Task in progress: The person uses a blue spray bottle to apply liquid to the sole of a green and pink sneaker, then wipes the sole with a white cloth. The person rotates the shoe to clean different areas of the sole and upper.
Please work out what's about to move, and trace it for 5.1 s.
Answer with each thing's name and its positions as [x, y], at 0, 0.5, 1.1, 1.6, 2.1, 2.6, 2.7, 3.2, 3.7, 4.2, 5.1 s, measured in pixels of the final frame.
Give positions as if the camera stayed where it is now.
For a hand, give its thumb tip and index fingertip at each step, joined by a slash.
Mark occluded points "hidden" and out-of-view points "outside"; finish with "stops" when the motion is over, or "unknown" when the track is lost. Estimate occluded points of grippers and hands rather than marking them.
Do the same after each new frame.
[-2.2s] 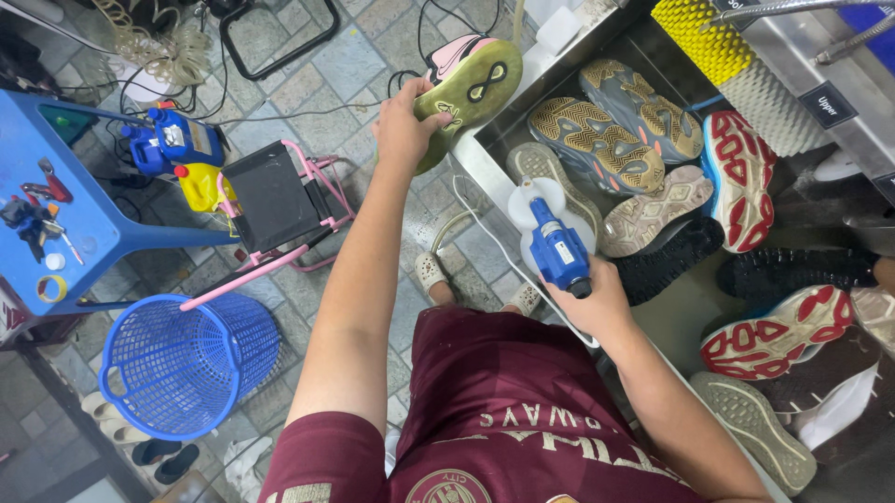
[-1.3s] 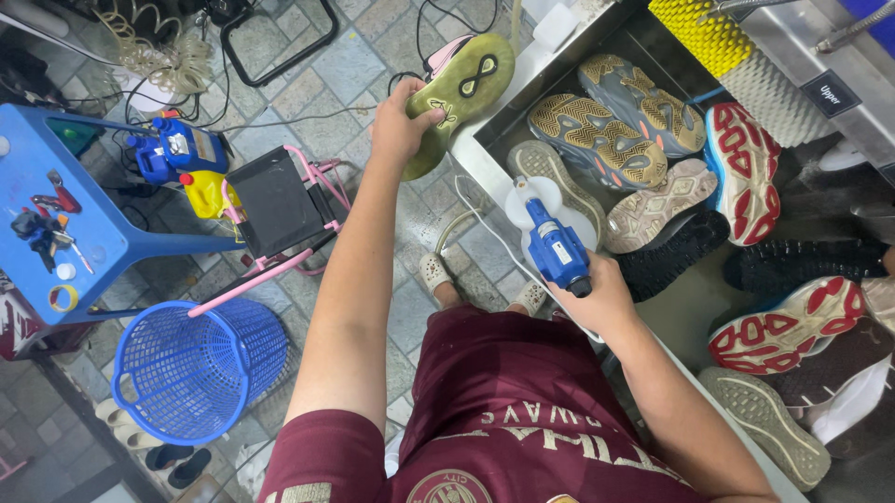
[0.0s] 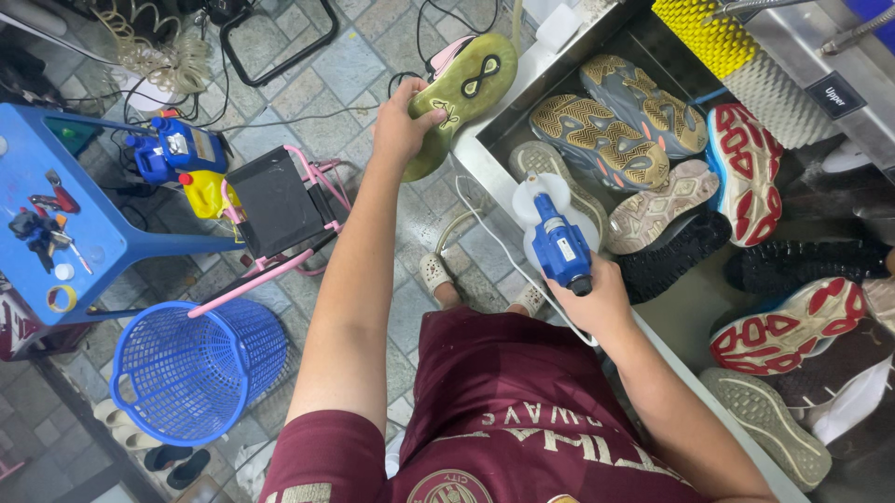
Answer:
pink and green sneaker: [456, 101] [458, 105] [457, 103] [458, 102] [459, 101] [458, 98] [454, 100] [417, 83] [451, 125] [452, 142] [419, 130]
blue spray gun with white bottle: [557, 238] [580, 237] [581, 235] [565, 235] [562, 231] [572, 233] [572, 235] [575, 247] [581, 246] [581, 249] [584, 258]
left hand: [445, 116]/[426, 94] [447, 120]/[428, 94] [448, 122]/[429, 97] [448, 124]/[428, 95] [449, 125]/[428, 97] [470, 138]/[442, 77] [473, 141]/[439, 73] [423, 91]/[384, 33] [443, 134]/[426, 92] [454, 158]/[428, 103] [433, 148]/[428, 99]
right hand: [546, 276]/[558, 259] [559, 279]/[567, 280] [561, 274]/[569, 273] [553, 275]/[561, 257] [550, 270]/[559, 253] [556, 271]/[563, 254] [554, 274]/[564, 256] [556, 279]/[565, 265] [557, 279]/[566, 266] [559, 279]/[566, 267] [559, 285]/[571, 281]

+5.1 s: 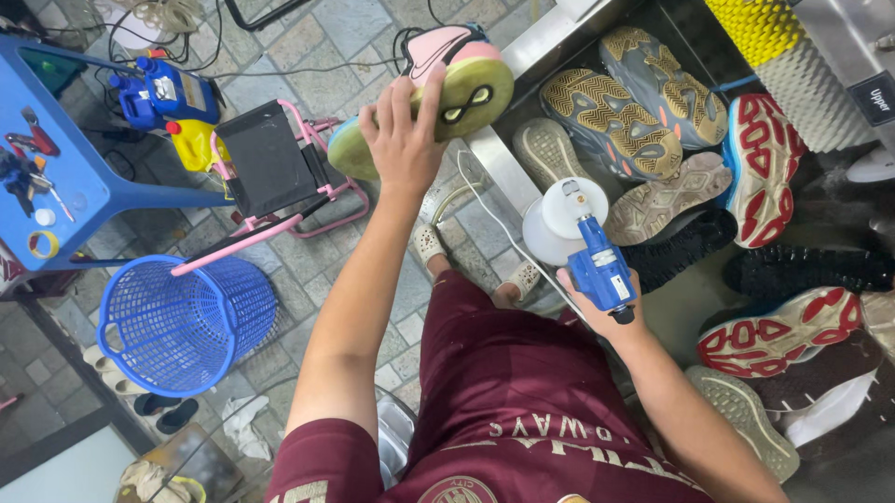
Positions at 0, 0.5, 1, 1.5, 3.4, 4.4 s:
pink and green sneaker: [424, 103] [442, 101] [446, 98] [454, 89] [528, 91] [502, 110]
blue spray gun with white bottle: [589, 249] [580, 232] [566, 228] [570, 237] hidden hidden
left hand: [438, 123]/[436, 69] [459, 129]/[454, 63] [460, 130]/[454, 70] [466, 140]/[431, 42] [520, 159]/[502, 36] [490, 169]/[494, 66]
right hand: [561, 275]/[573, 271] [550, 265]/[560, 260] [547, 261]/[559, 248] [550, 267]/[561, 247] unknown

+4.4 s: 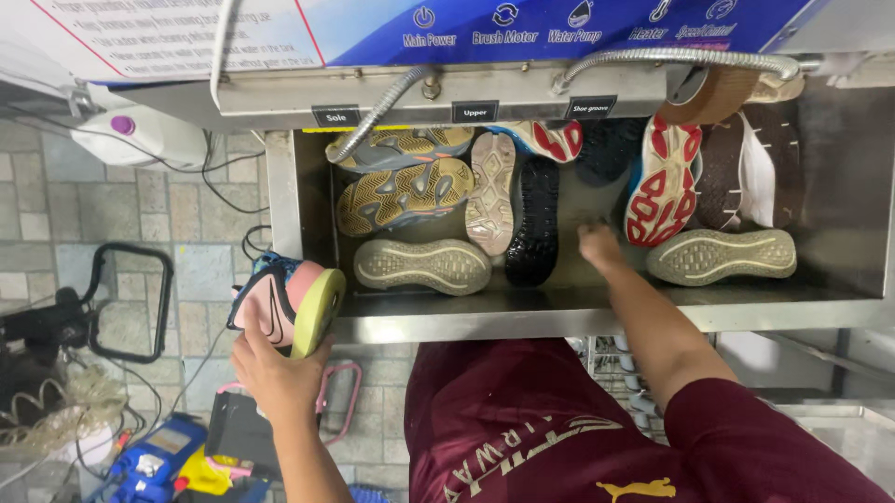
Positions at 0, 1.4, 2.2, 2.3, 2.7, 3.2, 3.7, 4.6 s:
pink and green sneaker: [289, 307] [259, 323] [271, 316] [276, 318] [276, 321] [261, 314] [271, 306] [272, 301]
white sponge block: hidden [232, 305] [241, 356] [240, 336] [248, 357] [225, 295] [239, 304] [236, 379]
left hand: [329, 340]/[248, 301] [283, 306]/[222, 308] [280, 302]/[257, 306] [279, 302]/[254, 306] [285, 302]/[258, 308] [254, 294]/[238, 297] [262, 283]/[235, 280] [263, 281]/[238, 277]
right hand: [576, 218]/[577, 225] [299, 274]/[278, 257] [321, 307]/[297, 301] [316, 295]/[295, 288] [318, 307]/[300, 301] [281, 262]/[269, 246] [303, 274]/[285, 266] [308, 328]/[286, 321]

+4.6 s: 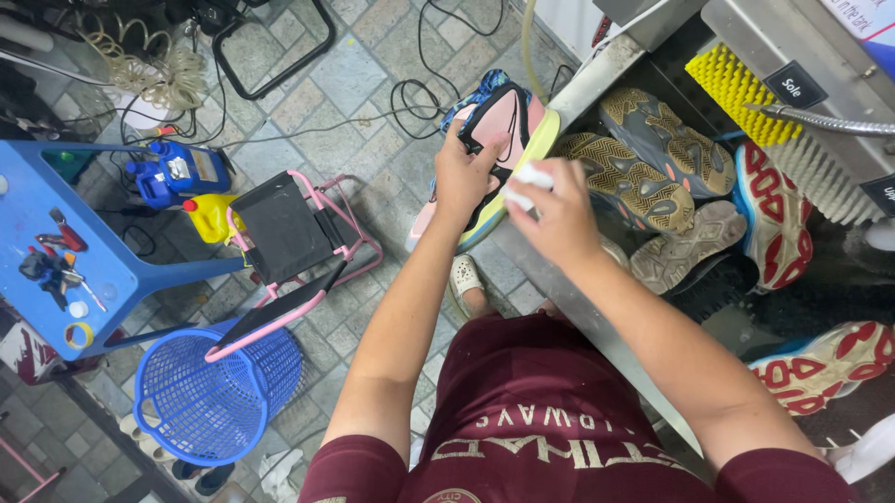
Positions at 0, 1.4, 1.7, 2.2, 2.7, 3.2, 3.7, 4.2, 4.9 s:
pink and green sneaker: [488, 158] [488, 151] [484, 150] [474, 134] [474, 139] [471, 145] [455, 155] [455, 154] [459, 185]
white sponge block: [529, 187] [503, 201] [545, 131] [526, 119] [536, 179] [531, 195] [528, 196] [521, 232] [565, 223]
left hand: [505, 137]/[484, 116] [501, 130]/[479, 112] [497, 120]/[482, 112] [496, 105]/[463, 97] [508, 119]/[483, 117] [503, 117]/[479, 120] [458, 112]/[438, 114] [440, 117]/[423, 125] [499, 218]/[492, 157]
right hand: [511, 204]/[510, 183] [497, 215]/[493, 194] [528, 157]/[529, 131] [527, 113]/[525, 107] [519, 194]/[526, 167] [521, 193]/[532, 179] [512, 186]/[524, 172] [496, 233]/[525, 206] [539, 232]/[557, 202]

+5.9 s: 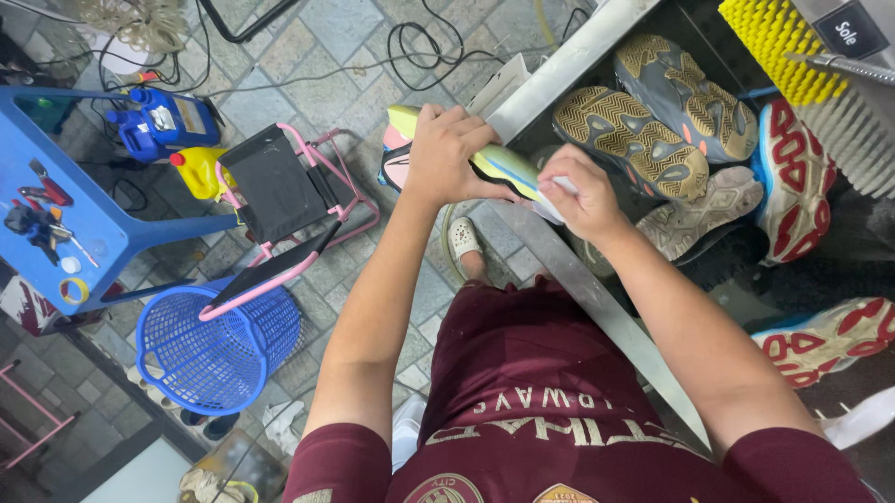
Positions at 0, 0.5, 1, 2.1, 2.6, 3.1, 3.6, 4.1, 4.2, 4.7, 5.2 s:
pink and green sneaker: [464, 161] [460, 155] [459, 158] [472, 193] [471, 152] [449, 149] stops
white sponge block: [557, 196] [558, 179] [540, 137] [545, 152] [599, 116] [563, 107] [562, 86] [533, 116] [546, 102] [557, 77] [551, 72]
left hand: [517, 205]/[490, 151] [521, 190]/[498, 145] [524, 184]/[513, 136] [516, 134]/[528, 124] [531, 163]/[520, 104] [486, 159]/[512, 97] [498, 162]/[506, 95] [500, 161]/[503, 95] [499, 159]/[504, 94] [496, 163]/[507, 104] [495, 163]/[509, 110]
right hand: [540, 188]/[544, 182] [544, 168]/[548, 168] [531, 114]/[531, 117] [546, 169]/[543, 115] [559, 110]/[584, 100] [545, 126]/[579, 71] [543, 110]/[559, 72] [531, 130]/[535, 104] [536, 118]/[541, 92] [546, 103]/[550, 75] [544, 83]/[544, 66]

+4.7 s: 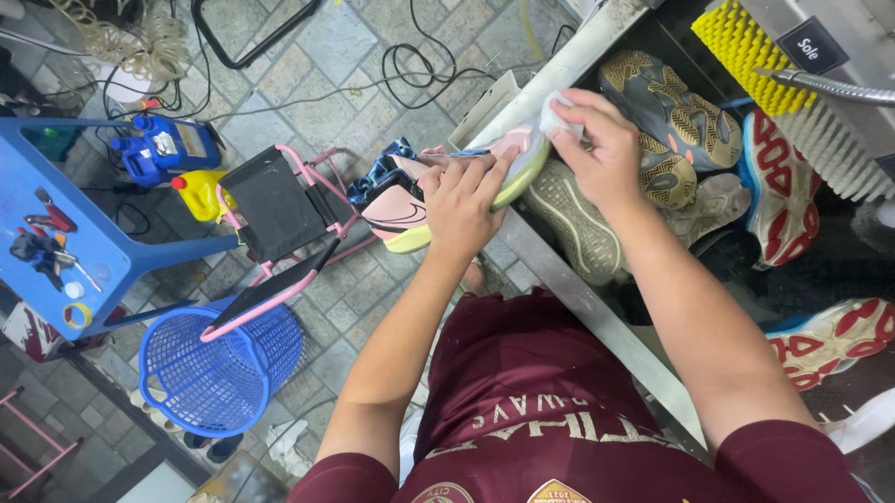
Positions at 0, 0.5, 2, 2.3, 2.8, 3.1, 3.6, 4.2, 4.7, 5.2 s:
white sponge block: [559, 117] [553, 111] [544, 176] [556, 140] [546, 178] [561, 141] [575, 143] [592, 167] [572, 164] [575, 121]
left hand: [502, 199]/[510, 145] [501, 200]/[513, 151] [534, 190]/[529, 137] [534, 194]/[529, 150] [534, 195]/[530, 155] [537, 198]/[531, 162] [535, 196]/[527, 161] [538, 201]/[529, 170] [542, 201]/[542, 169] [541, 192]/[534, 160]
right hand: [550, 142]/[553, 116] [547, 122]/[546, 105] [545, 149]/[551, 143] [553, 127]/[555, 125] [547, 153]/[552, 150] [555, 123]/[554, 126] [569, 129]/[572, 118] [560, 164]/[582, 138] [559, 138]/[559, 132] [569, 114]/[576, 95]

